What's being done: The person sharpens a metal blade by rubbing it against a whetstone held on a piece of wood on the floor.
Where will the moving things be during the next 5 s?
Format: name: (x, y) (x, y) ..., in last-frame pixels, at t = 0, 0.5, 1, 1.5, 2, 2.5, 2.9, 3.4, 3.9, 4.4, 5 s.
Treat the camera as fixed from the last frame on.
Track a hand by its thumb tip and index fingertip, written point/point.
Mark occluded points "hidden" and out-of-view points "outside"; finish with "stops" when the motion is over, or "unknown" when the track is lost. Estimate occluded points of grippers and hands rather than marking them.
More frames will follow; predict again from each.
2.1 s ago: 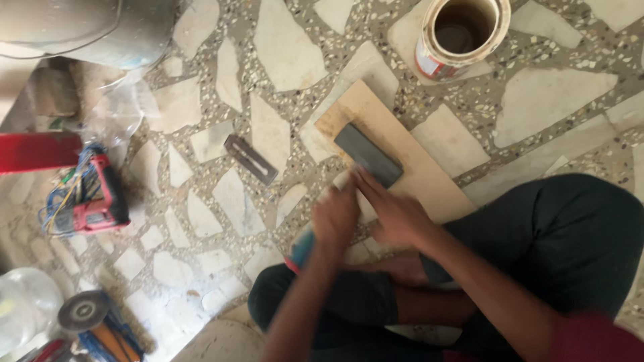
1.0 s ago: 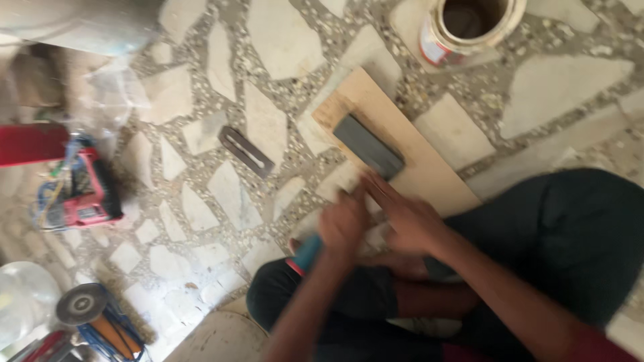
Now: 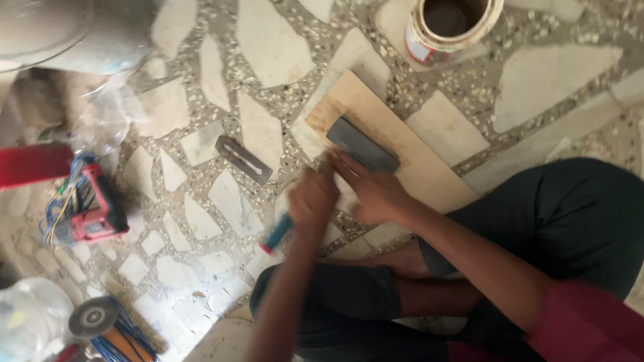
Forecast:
chisel with teal and red handle: (302, 201) (298, 190) (297, 183) (298, 184) (313, 197) (314, 198) (297, 177) (302, 186) (315, 198) (322, 210) (337, 218)
left hand: (327, 172)/(326, 155) (323, 167)/(320, 148) (325, 160)/(321, 141) (324, 160)/(318, 138) (337, 172)/(332, 149) (333, 171)/(332, 150) (325, 151)/(318, 128) (321, 157)/(320, 138) (334, 173)/(336, 150) (343, 186)/(342, 159) (361, 200)/(361, 175)
right hand: (362, 209)/(340, 154) (347, 197)/(323, 143) (356, 196)/(332, 140) (354, 197)/(333, 141) (365, 206)/(343, 150) (367, 203)/(341, 146) (357, 189)/(331, 132) (356, 190)/(328, 134) (372, 203)/(341, 146) (384, 227)/(353, 168) (400, 233)/(364, 173)

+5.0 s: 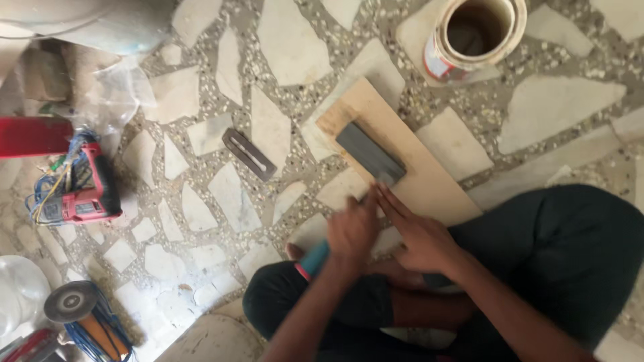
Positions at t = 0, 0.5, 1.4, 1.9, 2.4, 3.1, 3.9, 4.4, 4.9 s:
chisel with teal and red handle: (343, 226) (336, 224) (346, 234) (340, 231) (342, 225) (310, 191) (322, 213) (321, 211) (312, 205)
left hand: (367, 212)/(369, 189) (358, 208)/(358, 182) (370, 217)/(369, 185) (363, 217)/(363, 189) (363, 209)/(362, 181) (336, 171)/(335, 148) (344, 194)/(343, 165) (342, 186)/(341, 159) (338, 185)/(337, 158)
right hand: (403, 246)/(376, 186) (395, 240)/(367, 182) (399, 250)/(375, 189) (401, 249)/(374, 190) (399, 239)/(372, 182) (361, 200)/(343, 146) (383, 225)/(355, 166) (377, 221)/(350, 160) (373, 217)/(348, 160)

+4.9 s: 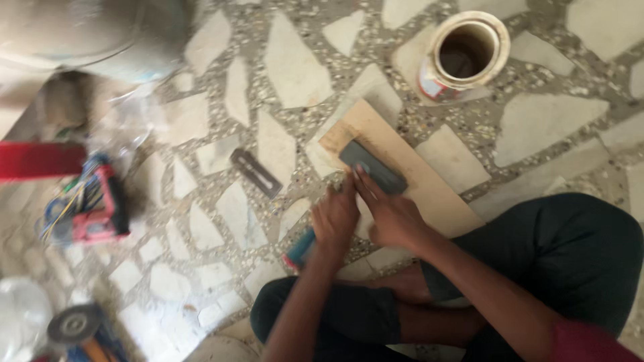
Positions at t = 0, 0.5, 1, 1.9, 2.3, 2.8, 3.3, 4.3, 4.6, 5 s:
chisel with teal and red handle: (324, 215) (318, 209) (320, 209) (341, 228) (348, 235) (351, 240) (352, 234) (350, 233) (333, 212) (327, 197)
left hand: (349, 197)/(349, 172) (345, 185)/(343, 162) (344, 183)/(346, 170) (366, 208)/(365, 183) (366, 217)/(365, 184) (370, 219)/(369, 190) (380, 216)/(376, 192) (372, 217)/(374, 188) (357, 191)/(357, 166) (355, 177)/(351, 156)
right hand: (382, 229)/(360, 173) (377, 224)/(354, 171) (374, 223)/(353, 169) (400, 241)/(372, 183) (400, 242)/(371, 183) (400, 252)/(375, 187) (403, 248)/(380, 184) (407, 247)/(379, 187) (389, 222)/(366, 167) (382, 211)/(362, 158)

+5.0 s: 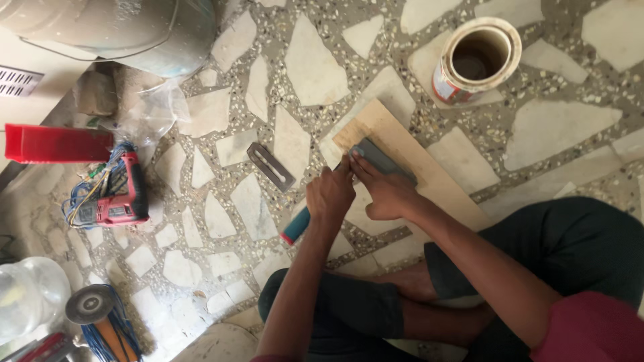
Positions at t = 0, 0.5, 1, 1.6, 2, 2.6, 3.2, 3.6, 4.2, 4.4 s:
chisel with teal and red handle: (322, 196) (310, 201) (316, 210) (337, 230) (319, 213) (347, 240) (337, 214) (365, 218) (359, 214) (361, 214)
left hand: (349, 177)/(345, 156) (335, 178)/(333, 159) (336, 184)/(335, 164) (360, 213)/(362, 187) (345, 191)/(343, 172) (363, 222)/(364, 197) (332, 181)/(348, 172) (354, 188)/(390, 197) (363, 185)/(387, 207) (368, 186)/(388, 207)
right hand: (375, 210)/(356, 158) (355, 208)/(336, 156) (368, 211)/(342, 162) (392, 243)/(365, 187) (375, 223)/(352, 170) (400, 246)/(368, 195) (409, 155)/(402, 132) (412, 130)/(397, 145) (398, 167)/(396, 160) (394, 166)/(400, 163)

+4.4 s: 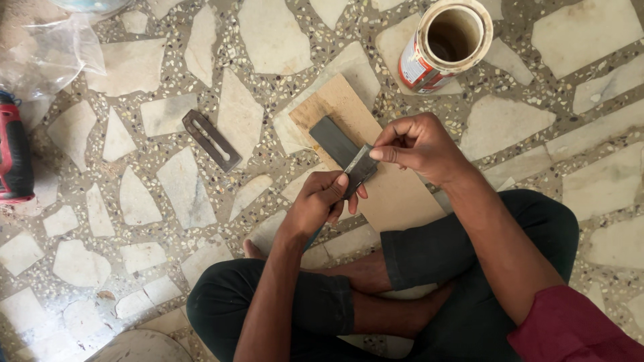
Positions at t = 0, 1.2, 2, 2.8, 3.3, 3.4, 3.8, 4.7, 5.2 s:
chisel with teal and red handle: (336, 201) (326, 183) (327, 189) (317, 177) outside (420, 18) (405, 28) (316, 76) (296, 190)
left hand: (348, 172)/(363, 196) (349, 168)/(333, 141) (355, 176)/(338, 150) (350, 153)/(333, 123) (438, 20)/(433, 19) (446, 39)/(441, 35) (443, 43)/(441, 40) (359, 75)/(351, 55) (322, 176)/(325, 150)
right hand: (375, 155)/(379, 153) (383, 124)/(371, 132) (373, 134)/(373, 144) (381, 126)/(379, 145) (360, 152)/(373, 150) (359, 156)/(368, 141) (358, 157)/(366, 131) (364, 150)/(379, 150) (354, 177)/(348, 150)

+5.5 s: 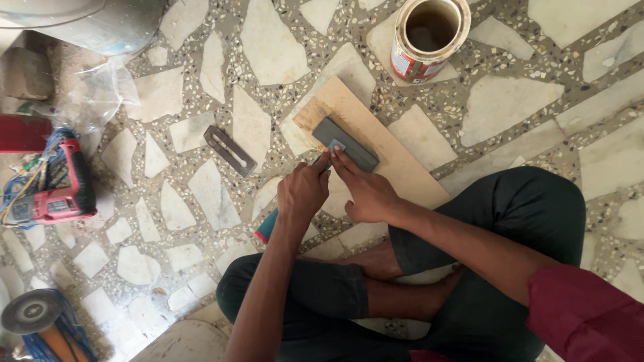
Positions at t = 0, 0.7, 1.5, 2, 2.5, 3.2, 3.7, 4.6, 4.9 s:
chisel with teal and red handle: (300, 191) (308, 213) (290, 186) (296, 199) (302, 213) (291, 194) (278, 189) (285, 182) (310, 212)
left hand: (327, 173)/(329, 152) (329, 196)/(332, 179) (315, 166)/(313, 156) (317, 170)/(311, 159) (323, 198)/(323, 181) (314, 170)/(310, 163) (304, 172)/(303, 165) (311, 164)/(310, 146) (332, 199)/(332, 177)
right hand: (353, 203)/(335, 151) (358, 225)/(339, 172) (339, 199)/(325, 148) (343, 219)/(334, 163) (350, 227)/(333, 168) (339, 203)/(325, 156) (320, 196)/(308, 149) (336, 194)/(318, 146) (359, 218)/(337, 164)

